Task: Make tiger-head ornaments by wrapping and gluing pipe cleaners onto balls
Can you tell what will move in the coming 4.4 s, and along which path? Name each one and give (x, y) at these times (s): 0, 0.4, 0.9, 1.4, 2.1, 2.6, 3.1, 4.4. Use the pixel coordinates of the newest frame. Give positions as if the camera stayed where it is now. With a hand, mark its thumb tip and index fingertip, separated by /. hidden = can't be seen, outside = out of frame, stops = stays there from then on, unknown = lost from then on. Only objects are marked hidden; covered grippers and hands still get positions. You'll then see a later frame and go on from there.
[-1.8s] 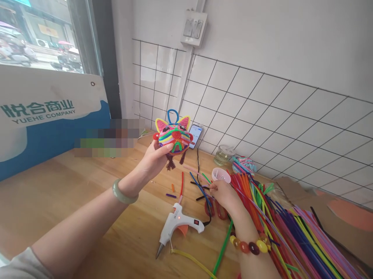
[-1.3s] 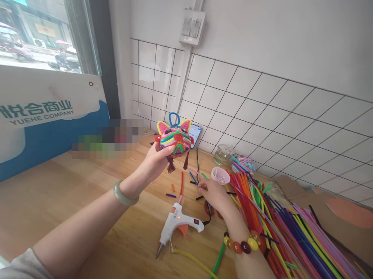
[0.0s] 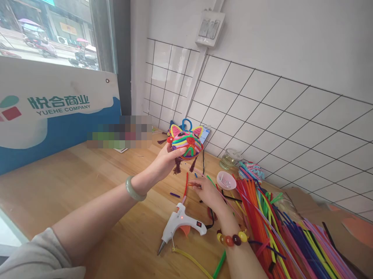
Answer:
multicolored tiger-head ornament with pink ears: (186, 144) (188, 148) (192, 150) (197, 160) stops
short purple pipe cleaner piece: (175, 195) (174, 195) (192, 172) (204, 172) (208, 173) (208, 172) stops
left hand: (189, 147)/(193, 142) (189, 150)/(194, 143) (193, 153)/(197, 147) (202, 162)/(206, 157) (210, 174)/(206, 162) (214, 173)/(208, 161) (213, 171)/(207, 160) (211, 168)/(207, 159)
right hand: (193, 186)/(186, 183) (175, 196)/(172, 198) (197, 175)/(191, 169) (211, 176)/(201, 172) (213, 174)/(209, 175) (213, 174)/(212, 172) (214, 172)/(213, 172) (211, 174)/(212, 167)

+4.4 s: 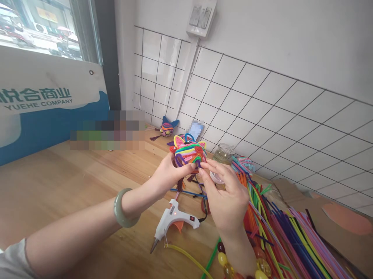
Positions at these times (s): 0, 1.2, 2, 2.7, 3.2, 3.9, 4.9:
multicolored tiger-head ornament with pink ears: (190, 156) (193, 154) (192, 155) (195, 156) (195, 154) (193, 151) (183, 148)
short purple pipe cleaner piece: (198, 164) (196, 161) (197, 163) (201, 168) (201, 172) (201, 168) (202, 167)
left hand: (202, 163)/(199, 155) (197, 158)/(204, 155) (198, 162)/(202, 153) (201, 168)/(204, 155) (203, 172)/(198, 148) (200, 168)/(198, 150) (179, 143)/(190, 145)
right hand: (203, 169)/(204, 162) (202, 174)/(195, 158) (204, 171)/(195, 162) (203, 172)/(203, 169) (202, 174)/(212, 172) (205, 173)/(206, 174) (203, 170)/(201, 177)

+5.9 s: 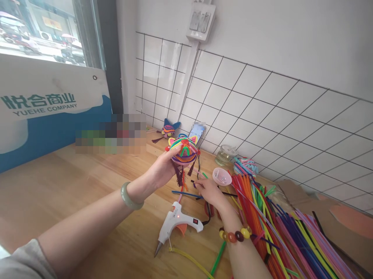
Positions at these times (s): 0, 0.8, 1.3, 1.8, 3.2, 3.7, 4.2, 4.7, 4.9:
multicolored tiger-head ornament with pink ears: (184, 151) (176, 146) (176, 144) (175, 145) (176, 146) (177, 146) (178, 147) (180, 148) (180, 148)
white hot glue gun: (176, 219) (176, 219) (181, 207) (220, 163) (215, 167) (215, 167) (216, 166) (220, 165) (220, 165)
left hand: (182, 146)/(191, 148) (175, 140)/(183, 141) (174, 139)/(181, 140) (176, 138)/(180, 138) (179, 140)/(186, 141) (179, 140)/(185, 140) (180, 140)/(187, 141) (183, 142)/(189, 141) (183, 142)/(189, 140)
right hand: (191, 184)/(192, 180) (192, 211)/(195, 213) (187, 218)/(186, 210) (219, 170)/(213, 172) (214, 177)/(212, 184) (214, 176)/(213, 183) (214, 177)/(213, 181) (217, 175)/(215, 175) (217, 175)/(216, 175)

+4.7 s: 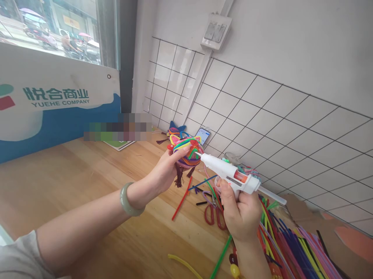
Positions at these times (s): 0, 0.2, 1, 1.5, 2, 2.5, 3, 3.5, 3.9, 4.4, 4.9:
white hot glue gun: (228, 173) (229, 173) (229, 174) (228, 173) (226, 174) (226, 174) (226, 174) (223, 176) (226, 175) (227, 174) (240, 171)
right hand: (223, 182)/(221, 182) (223, 182)/(221, 182) (223, 182)/(222, 181) (223, 182)/(223, 181) (222, 183)/(221, 182) (221, 183)/(221, 183) (222, 184)/(222, 182) (219, 184)/(219, 179) (222, 184)/(221, 180) (223, 184)/(222, 181) (236, 178)/(227, 180)

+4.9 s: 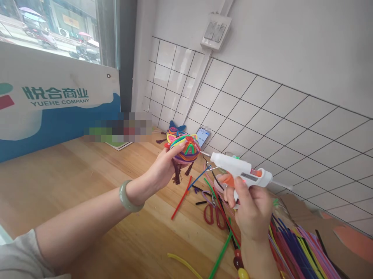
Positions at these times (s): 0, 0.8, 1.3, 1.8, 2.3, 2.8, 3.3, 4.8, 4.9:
multicolored tiger-head ornament with pink ears: (184, 149) (170, 132) (174, 135) (178, 140) (200, 165) (203, 166) (202, 166) (204, 171) (204, 171)
white hot glue gun: (239, 170) (166, 196) (181, 209) stops
short purple pipe cleaner piece: (196, 189) (196, 189) (197, 189) (210, 182) (218, 175) (220, 175) (217, 175) (218, 179) (218, 179)
left hand: (187, 142)/(192, 146) (173, 125)/(174, 123) (177, 129)/(178, 126) (181, 133)/(184, 132) (204, 160)/(209, 160) (215, 178)/(216, 166) (211, 176)/(213, 163) (214, 179)/(218, 167) (214, 179)/(218, 167)
right hand: (236, 178)/(226, 180) (163, 199)/(163, 205) (198, 189)/(200, 189) (211, 182)/(210, 187) (219, 180)/(215, 178) (220, 182)/(217, 180) (215, 182)/(212, 181) (215, 182)/(216, 174) (215, 182)/(216, 174)

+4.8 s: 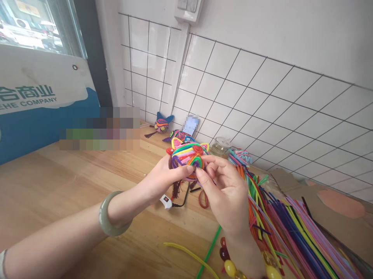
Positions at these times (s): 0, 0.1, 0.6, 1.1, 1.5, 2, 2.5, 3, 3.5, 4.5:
left hand: (197, 166)/(203, 153) (198, 167)/(203, 153) (198, 166)/(206, 160) (199, 168)/(207, 160) (197, 165)/(207, 158) (199, 169)/(207, 155) (198, 168)/(203, 150) (198, 167)/(204, 151) (199, 168)/(203, 151) (197, 168)/(198, 151)
right hand: (200, 169)/(200, 161) (200, 169)/(201, 161) (201, 171)/(192, 164) (203, 170)/(196, 163) (203, 169)/(197, 162) (202, 170)/(196, 164) (203, 170)/(197, 164) (202, 170)/(200, 164) (202, 172)/(194, 162) (203, 174)/(195, 164)

